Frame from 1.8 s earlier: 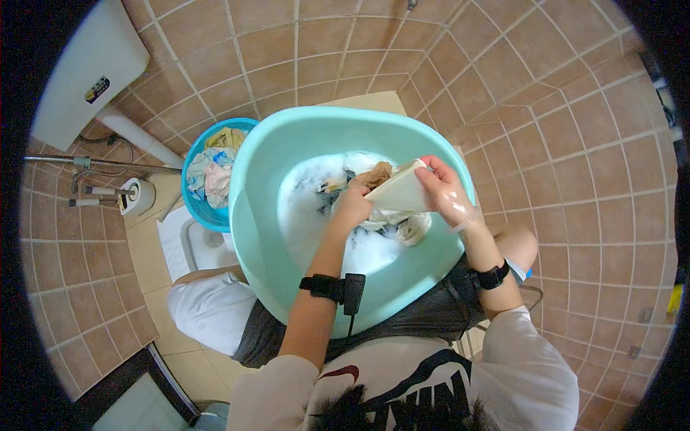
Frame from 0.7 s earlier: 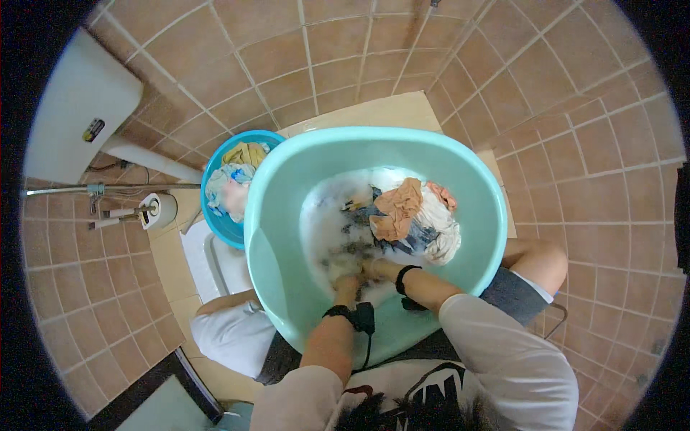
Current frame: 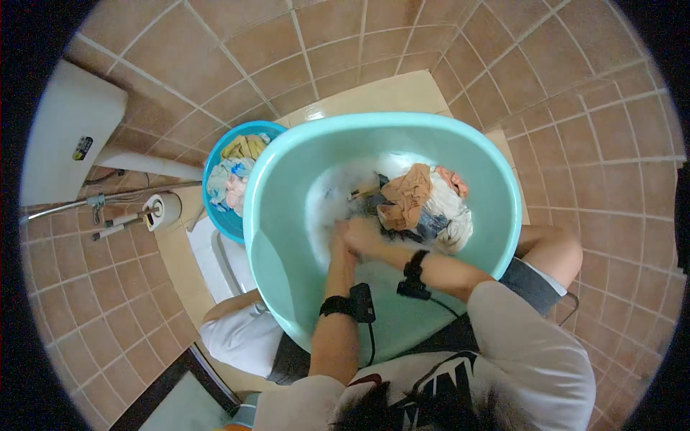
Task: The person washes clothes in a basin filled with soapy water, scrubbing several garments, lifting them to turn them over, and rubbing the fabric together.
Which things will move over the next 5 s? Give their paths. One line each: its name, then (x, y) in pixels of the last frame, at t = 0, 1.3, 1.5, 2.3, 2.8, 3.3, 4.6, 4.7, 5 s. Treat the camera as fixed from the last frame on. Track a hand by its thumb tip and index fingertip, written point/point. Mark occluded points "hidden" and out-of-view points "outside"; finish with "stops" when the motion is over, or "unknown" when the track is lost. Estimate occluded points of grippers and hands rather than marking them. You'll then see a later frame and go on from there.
tan and cream garment: (399, 207) (391, 204) (391, 203) (363, 242) (356, 213) (389, 195) (365, 204) (362, 212) (348, 217)
left hand: (336, 216)/(355, 217) (359, 210)/(366, 211) (351, 208)/(358, 210) (342, 243)/(343, 238) (339, 214)/(355, 210) (344, 206)/(345, 205) (345, 234)/(349, 230) (346, 237)/(351, 230) (337, 228)/(347, 223)
right hand: (342, 226)/(350, 233) (375, 201)/(383, 202) (387, 197)/(396, 200) (368, 260)/(370, 255) (339, 234)/(342, 228) (395, 176)/(407, 175) (344, 229)/(349, 222) (335, 232)/(340, 227) (322, 240)/(328, 232)

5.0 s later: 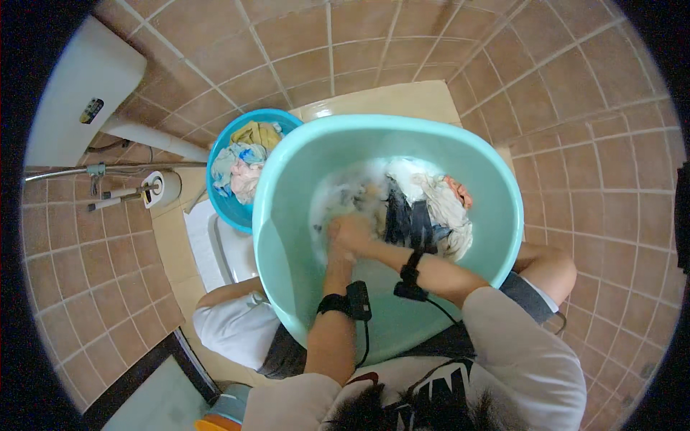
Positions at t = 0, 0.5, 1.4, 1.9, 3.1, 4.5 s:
tan and cream garment: (358, 213) (405, 211) (364, 238) (356, 222) (346, 245) (414, 241)
left hand: (346, 223)/(355, 220) (383, 212)/(393, 211) (345, 232)/(358, 232) (341, 207)/(356, 204) (348, 237)/(344, 241) (397, 199)/(413, 207)
right hand: (331, 233)/(337, 225) (385, 233)/(392, 237) (353, 234)/(358, 236) (347, 205)/(350, 207) (359, 237)/(359, 232) (410, 208)/(402, 210)

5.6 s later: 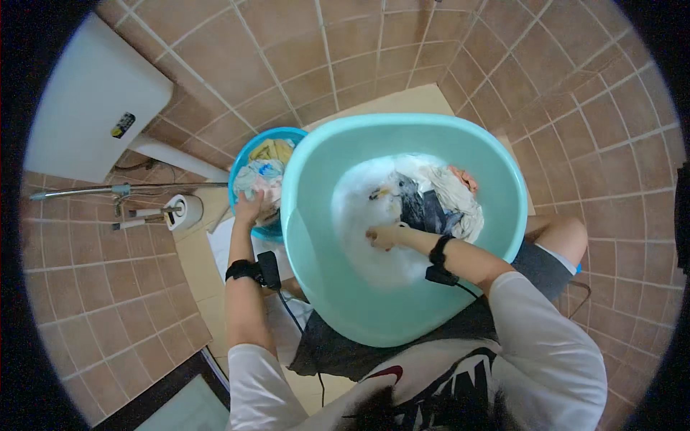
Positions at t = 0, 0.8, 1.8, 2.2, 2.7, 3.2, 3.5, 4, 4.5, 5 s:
tan and cream garment: (257, 196) (261, 211) stops
black garment with cream waistband: hidden (408, 211) (406, 213) (418, 219) (414, 210) (425, 213) (417, 202) (388, 202) (406, 238) (422, 230)
left hand: (260, 185)/(243, 189) (384, 192)/(396, 190) (373, 201)/(388, 198) (378, 185)/(384, 180) (393, 196)/(395, 181) (396, 183)/(385, 183) (376, 170)/(389, 164) (375, 184)/(379, 181) (363, 214)/(376, 202) (390, 209)/(388, 200)
right hand: (370, 246)/(368, 237) (401, 209)/(393, 204) (416, 194)/(405, 191) (455, 219)/(442, 215) (430, 198)/(426, 184) (465, 188)/(456, 178) (443, 197)/(430, 174) (386, 210)/(384, 190) (440, 237)/(428, 236) (439, 217)/(430, 213)

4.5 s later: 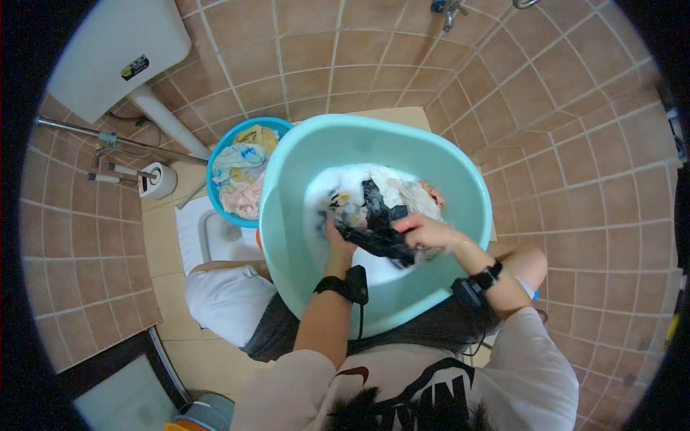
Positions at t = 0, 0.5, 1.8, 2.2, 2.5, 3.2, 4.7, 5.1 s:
black garment with cream waistband: (377, 239) (393, 236) (408, 225) (407, 227) (406, 227) (399, 226) (408, 225) (397, 249)
left hand: (340, 209)/(354, 202) (366, 210)/(365, 202) (392, 195)/(399, 195) (396, 200)/(402, 202) (401, 200)/(404, 197) (379, 197)/(375, 202) (391, 186)/(396, 187) (363, 182)/(379, 197)
right hand: (412, 240)/(401, 238) (413, 223)/(405, 219) (421, 193)/(420, 179) (417, 192)/(416, 185) (417, 198)/(411, 182) (420, 200)/(411, 187) (418, 192)/(412, 185) (379, 208)/(387, 214)

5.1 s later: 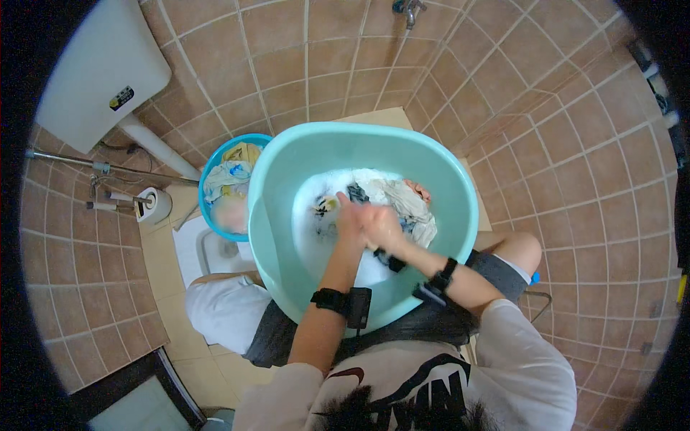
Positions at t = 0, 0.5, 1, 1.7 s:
black garment with cream waistband: (383, 248) (380, 231) (374, 222) (327, 230)
left hand: (343, 188)/(360, 200) (331, 184)/(348, 198) (337, 201)/(346, 204) (321, 241)/(327, 238)
right hand: (358, 210)/(368, 215) (383, 184)/(385, 195) (389, 180)/(391, 170) (336, 215)/(336, 211)

